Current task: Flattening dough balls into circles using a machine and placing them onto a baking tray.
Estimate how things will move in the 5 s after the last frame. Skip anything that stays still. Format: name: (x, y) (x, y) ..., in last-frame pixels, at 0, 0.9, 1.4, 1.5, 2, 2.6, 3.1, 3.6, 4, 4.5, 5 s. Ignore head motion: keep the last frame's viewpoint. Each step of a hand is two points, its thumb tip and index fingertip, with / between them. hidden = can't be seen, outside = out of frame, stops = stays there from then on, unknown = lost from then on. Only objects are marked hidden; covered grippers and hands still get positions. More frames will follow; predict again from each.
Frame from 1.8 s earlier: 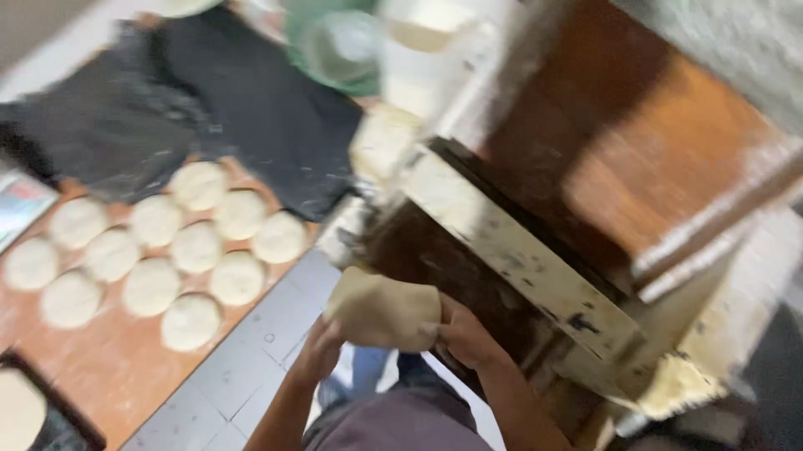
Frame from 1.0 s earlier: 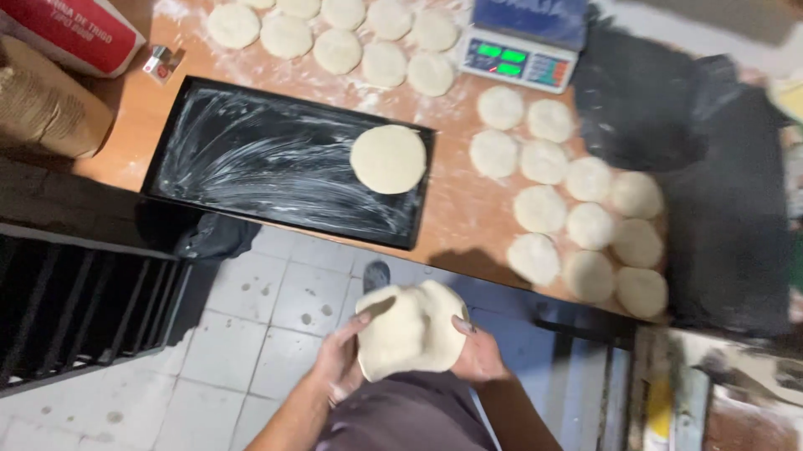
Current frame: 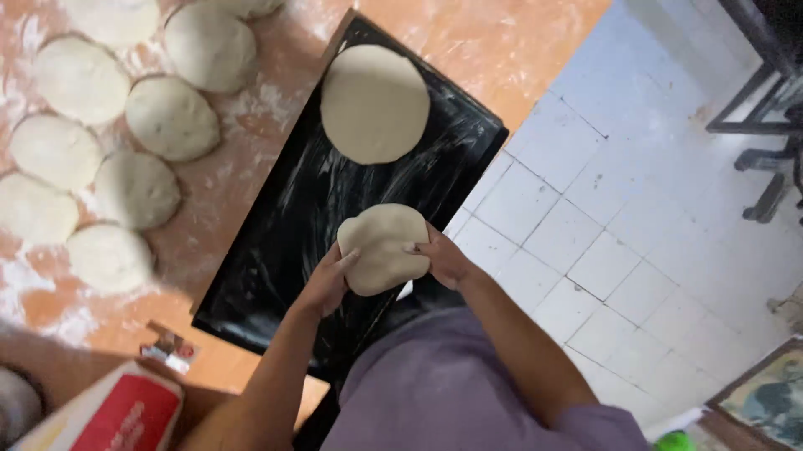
flattened dough disc: (383, 248) (396, 208) stops
left hand: (357, 248)/(358, 232) (374, 216)/(367, 197) (378, 220)/(367, 199) (378, 219)/(368, 197) (380, 225)/(368, 197) (396, 241)/(363, 194) (373, 242)/(351, 207) (380, 215)/(381, 191) (380, 196)/(366, 185) (374, 212)/(356, 190) (378, 235)/(355, 213)
right hand: (405, 245)/(400, 221) (420, 221)/(421, 179) (420, 222)/(420, 180) (418, 224)/(419, 182) (423, 215)/(425, 173) (430, 222)/(426, 166) (425, 213)/(423, 179) (422, 209)/(422, 172) (412, 189)/(420, 169) (425, 197)/(425, 172) (425, 206)/(433, 183)

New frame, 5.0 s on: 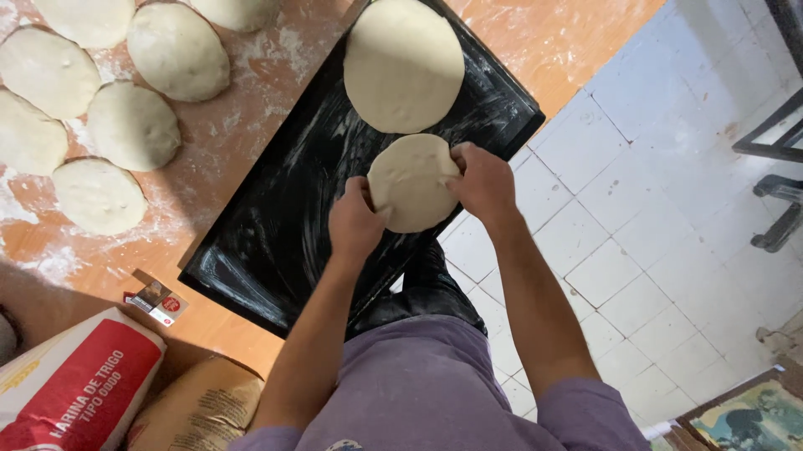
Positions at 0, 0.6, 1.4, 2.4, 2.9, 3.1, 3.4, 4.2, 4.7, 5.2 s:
flattened dough disc: (413, 183) (416, 183) (420, 186) (411, 201) (436, 185) (465, 161) (475, 144) hidden hidden hidden
left hand: (390, 212)/(368, 185) (446, 213)/(452, 170) (448, 204)/(454, 163) (354, 213)/(340, 180) (456, 183)/(432, 142) (498, 154)/(471, 122) (620, 37)/(611, 7) unknown
right hand: (444, 187)/(456, 164) (488, 215)/(495, 195) (490, 221)/(498, 198) (394, 213)/(381, 167) (651, 41)/(676, 13) outside outside unknown

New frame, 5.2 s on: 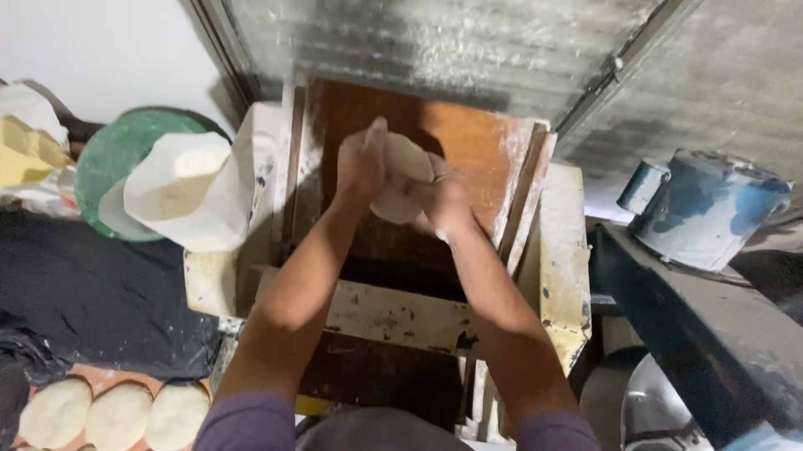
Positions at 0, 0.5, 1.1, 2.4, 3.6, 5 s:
round piece of dough: (401, 178) (404, 185) (404, 193) (408, 209) (379, 271) (396, 266)
left hand: (381, 132)/(382, 166) (376, 139)/(392, 170) (375, 146)/(396, 174) (390, 162)/(399, 189) (313, 310)/(344, 291) (326, 322)/(355, 315)
right hand: (405, 183)/(401, 157) (399, 181)/(415, 155) (402, 185)/(417, 171) (403, 206)/(418, 188) (386, 398)/(376, 372) (384, 303)/(376, 291)

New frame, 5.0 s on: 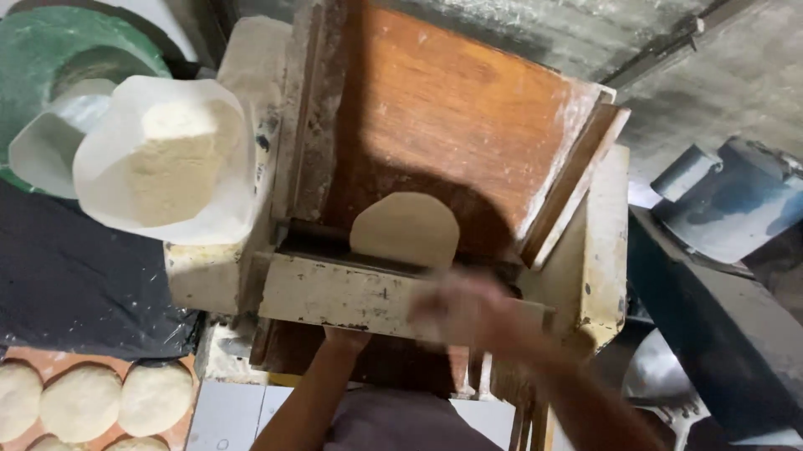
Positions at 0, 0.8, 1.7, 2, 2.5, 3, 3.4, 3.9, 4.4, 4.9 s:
round piece of dough: (404, 234) (387, 403) (401, 230) (393, 249) (357, 388) outside outside outside outside outside
left hand: (326, 293)/(355, 284) (338, 447)/(375, 372) (328, 292)/(353, 278) (323, 294)/(353, 275) (319, 408)/(340, 380) outside outside outside outside outside
right hand: (430, 306)/(416, 288) (431, 396)/(417, 346) (423, 294)/(414, 267) (392, 342)/(394, 317) (392, 383)/(379, 352) outside outside outside outside outside

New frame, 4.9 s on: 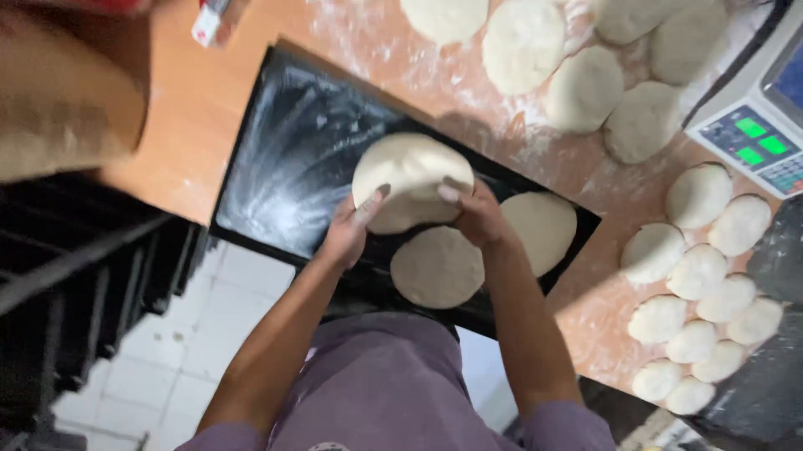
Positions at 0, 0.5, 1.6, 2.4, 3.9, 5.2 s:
left hand: (377, 197)/(387, 185) (383, 195)/(385, 178) (384, 203)/(361, 184) (387, 195)/(370, 185) (388, 198)/(392, 163) (430, 218)/(430, 168)
right hand: (446, 194)/(435, 174) (449, 184)/(442, 162) (455, 177)/(466, 157) (460, 191)/(459, 171) (415, 192)/(414, 156) (510, 347)/(531, 326)

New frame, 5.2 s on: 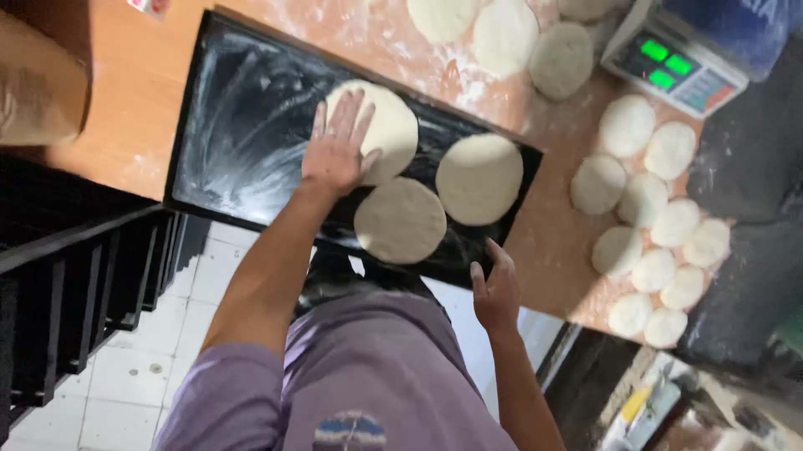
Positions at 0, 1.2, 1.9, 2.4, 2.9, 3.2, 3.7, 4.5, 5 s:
round piece of dough: (370, 132) (352, 121) (352, 121) (352, 121) (352, 121) (352, 121) hidden hidden hidden
round piece of dough: (617, 251) (617, 251) (603, 238) (636, 280) outside outside outside outside outside
left hand: (381, 152)/(372, 100) (444, 199)/(396, 190) (527, 258)/(521, 223) (636, 254)/(629, 254) outside outside outside outside outside
right hand: (474, 266)/(490, 243) (604, 287)/(614, 268) (622, 243)/(615, 246) (638, 296)/(645, 279) outside outside outside outside outside

